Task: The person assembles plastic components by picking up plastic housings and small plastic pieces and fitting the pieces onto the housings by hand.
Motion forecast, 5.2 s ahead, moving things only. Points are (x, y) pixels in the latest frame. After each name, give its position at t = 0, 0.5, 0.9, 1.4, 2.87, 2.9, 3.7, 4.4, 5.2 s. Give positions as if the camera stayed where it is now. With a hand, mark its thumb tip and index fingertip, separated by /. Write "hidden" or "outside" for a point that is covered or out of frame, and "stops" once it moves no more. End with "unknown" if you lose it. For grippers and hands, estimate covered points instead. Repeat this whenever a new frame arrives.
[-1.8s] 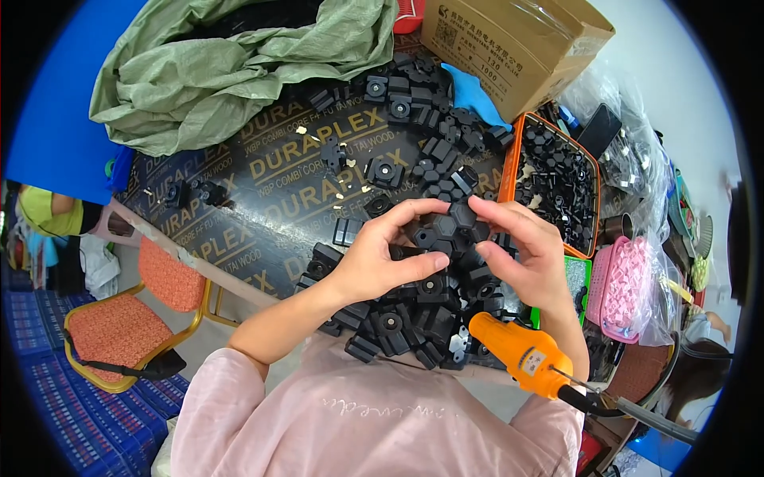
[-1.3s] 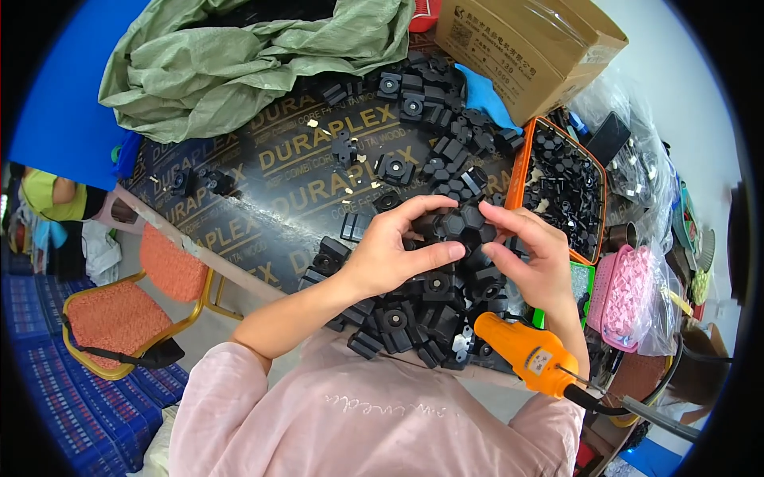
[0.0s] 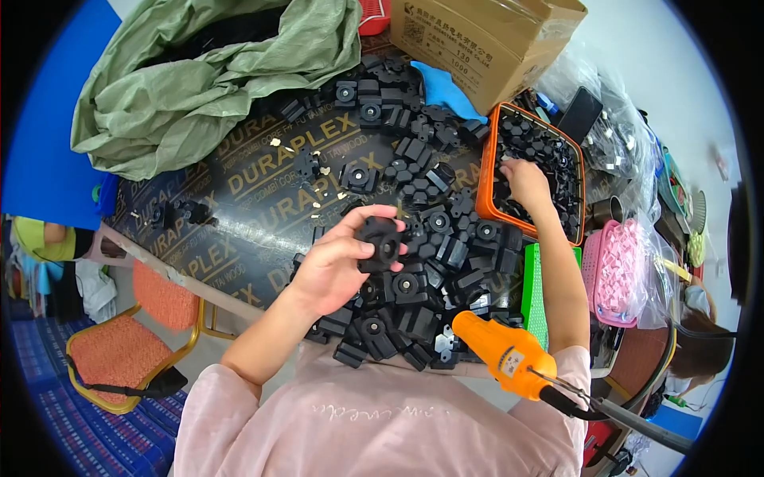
black plastic housing: (378, 243) (404, 251) (414, 240) (413, 245) hidden hidden hidden hidden hidden
black plastic cover with pins: hidden (530, 173) (450, 250) (451, 266) hidden hidden hidden hidden hidden
black plastic housing: (307, 166) (307, 166) (307, 166) (307, 166) (304, 162) (308, 161) (384, 237) (380, 242) (395, 246)
black plastic cover with pins: hidden hidden hidden hidden hidden hidden (519, 201) (427, 260) (424, 231)
left hand: (367, 247)/(391, 210) (403, 268)/(415, 212) (418, 275)/(414, 206) (417, 295)/(418, 207) (325, 174)/(296, 139) (326, 174)/(300, 141) (366, 236)/(394, 191) (374, 222)/(404, 201) (423, 291)/(412, 194)
right hand: (507, 170)/(507, 165) (526, 170)/(536, 172) (469, 252)/(461, 226) (465, 261)/(461, 230) (516, 186)/(515, 170) (519, 179)/(519, 164) (526, 209)/(512, 172) (449, 280)/(421, 270) (427, 267)/(418, 209)

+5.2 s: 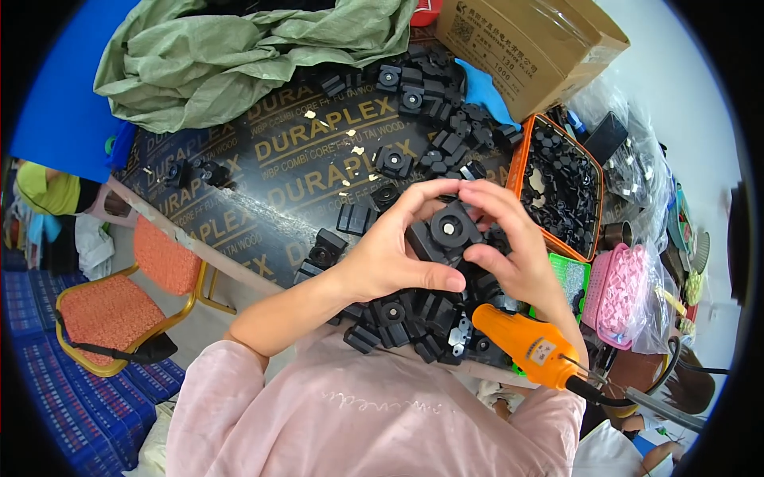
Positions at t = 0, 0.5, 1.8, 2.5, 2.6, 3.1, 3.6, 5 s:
black plastic housing: (445, 231) (474, 270) hidden hidden hidden hidden hidden hidden
black plastic housing: (393, 161) (393, 161) (425, 199) (425, 211) (427, 207) (438, 203) (446, 199) (440, 213)
black plastic cover with pins: hidden hidden (526, 195) (465, 224) (467, 225) (523, 196) (489, 213) (464, 223)
left hand: (463, 280)/(460, 185) (450, 306)/(455, 202) (430, 205)/(430, 163) (425, 189)/(441, 187) (433, 196)/(442, 186) (437, 200)/(441, 179) (454, 237)/(438, 155) (477, 257)/(447, 173)
right hand: (462, 258)/(467, 200) (489, 295)/(484, 247) (538, 192)/(527, 180) (478, 254)/(467, 245) (476, 252)/(468, 242) (523, 207)/(516, 172) (499, 225)/(495, 184) (474, 251)/(472, 215)

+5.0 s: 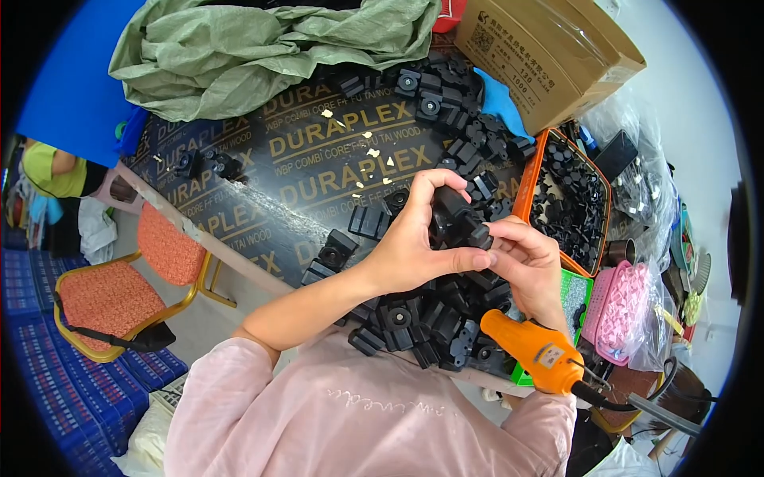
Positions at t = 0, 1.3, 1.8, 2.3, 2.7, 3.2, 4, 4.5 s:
black plastic housing: (463, 154) (463, 154) (465, 150) (458, 224) (458, 237) (460, 236) (466, 249) hidden
black plastic cover with pins: hidden hidden (535, 205) (543, 210) (524, 229) (489, 266) (490, 248) hidden
left hand: (487, 266)/(462, 182) (473, 301)/(498, 224) (469, 167)/(459, 132) (453, 261)/(461, 192) (460, 275)/(464, 202) (449, 247)/(478, 218) (474, 284)/(481, 236) (464, 329)/(493, 275)
right hand: (483, 261)/(484, 225) (538, 207)/(543, 188) (530, 212)/(535, 200) (544, 200)/(553, 197) (517, 237)/(525, 202) (498, 274)/(495, 243) (485, 268)/(505, 220) (501, 310)/(496, 240)

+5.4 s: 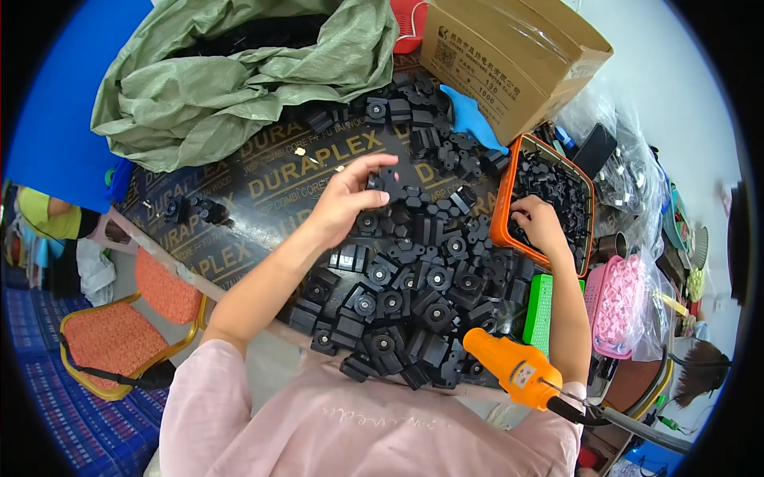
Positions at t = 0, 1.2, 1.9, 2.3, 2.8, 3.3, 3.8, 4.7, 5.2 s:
black plastic housing: (384, 185) (412, 250) (422, 278) (436, 271) (453, 286) hidden hidden hidden hidden
black plastic cover with pins: hidden (475, 258) (439, 281) (456, 264) (476, 284) hidden hidden hidden hidden
black plastic cover with pins: hidden hidden hidden hidden hidden hidden hidden (550, 196) (534, 201)
left hand: (387, 198)/(394, 161) (392, 206)/(432, 220) (439, 244)/(443, 255) (443, 302)/(458, 251) (448, 318)/(459, 254) (331, 107)/(306, 84) (346, 95)/(327, 75) (397, 199)/(393, 150) (388, 214)/(408, 168)
right hand: (518, 217)/(515, 208) (480, 269)/(474, 241) (462, 304)/(439, 295) (452, 300)/(443, 245) (460, 314)/(463, 259) (474, 312)/(459, 285) (526, 173)/(535, 152) (554, 190)/(554, 178) (547, 199)/(540, 186)

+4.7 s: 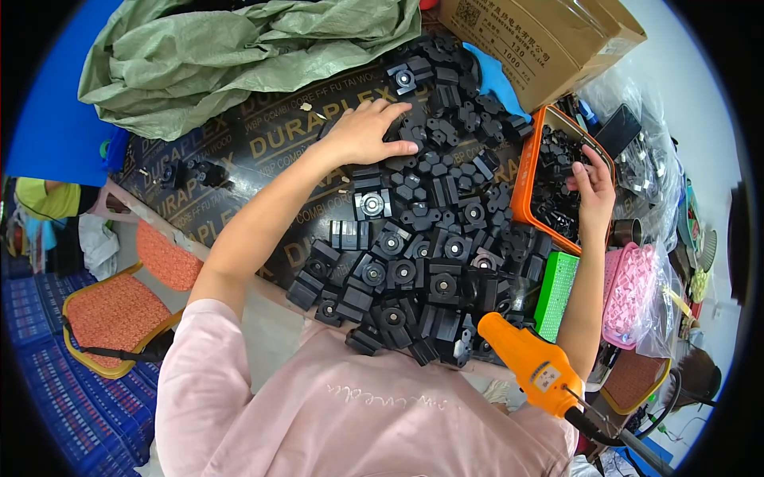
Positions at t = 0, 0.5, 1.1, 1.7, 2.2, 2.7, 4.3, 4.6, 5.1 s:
black plastic housing: hidden hidden (415, 135) (464, 203) (468, 220) (496, 223) (469, 181) (470, 189) (478, 199)
black plastic cover with pins: (573, 171) (558, 173) (519, 188) (530, 240) (517, 249) (519, 242) (523, 188) (520, 197) (511, 205)
left hand: (411, 160)/(408, 107) (401, 175)/(424, 127) (411, 158)/(414, 123) (449, 228)/(477, 171) (459, 245)/(494, 187) (490, 248)/(512, 184) (470, 203)/(465, 140) (467, 214)/(470, 146) (475, 225)/(479, 165)
right hand: (578, 164)/(578, 152) (573, 174)/(566, 159) (526, 196)/(533, 180) (526, 260)/(537, 207) (509, 270)/(521, 234) (512, 266)/(521, 239) (508, 213)/(521, 160) (502, 231)/(521, 170) (483, 226)/(509, 172)

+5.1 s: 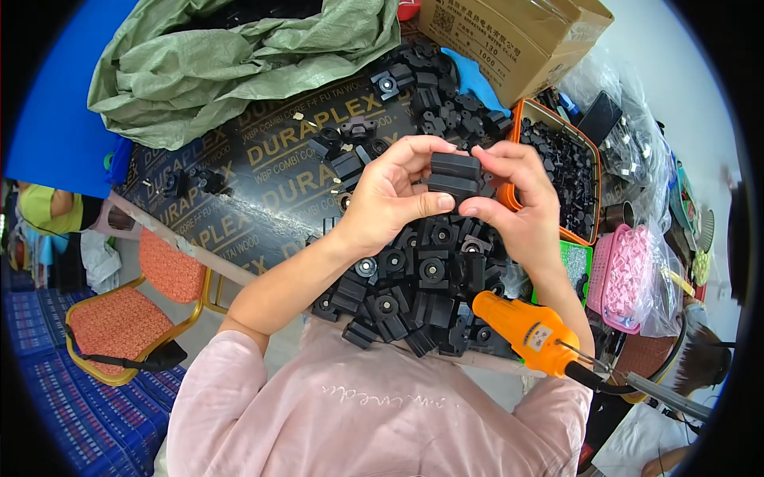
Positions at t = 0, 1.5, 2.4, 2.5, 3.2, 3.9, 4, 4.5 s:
black plastic housing: (350, 163) (367, 139) (435, 193) (435, 194) (434, 195) (470, 204) (470, 209) hidden
black plastic cover with pins: hidden (535, 142) (521, 203) (507, 221) (463, 208) (492, 198) (494, 206) hidden
black plastic housing: (325, 143) (325, 143) (325, 143) (325, 143) (325, 143) (325, 143) (325, 143) (341, 186)
left hand: (453, 203)/(452, 149) (376, 160)/(365, 115) (430, 215)/(440, 160) (426, 219)/(443, 164) (413, 217)/(458, 178) (457, 252)/(481, 178) (458, 251)/(468, 177) (325, 151)/(356, 164)
right hand: (462, 206)/(479, 152) (541, 149)/(548, 135) (521, 216)/(516, 204) (506, 233)/(502, 210) (491, 240)/(473, 221) (476, 238)/(471, 173) (473, 243)/(478, 184) (525, 197)/(527, 176)

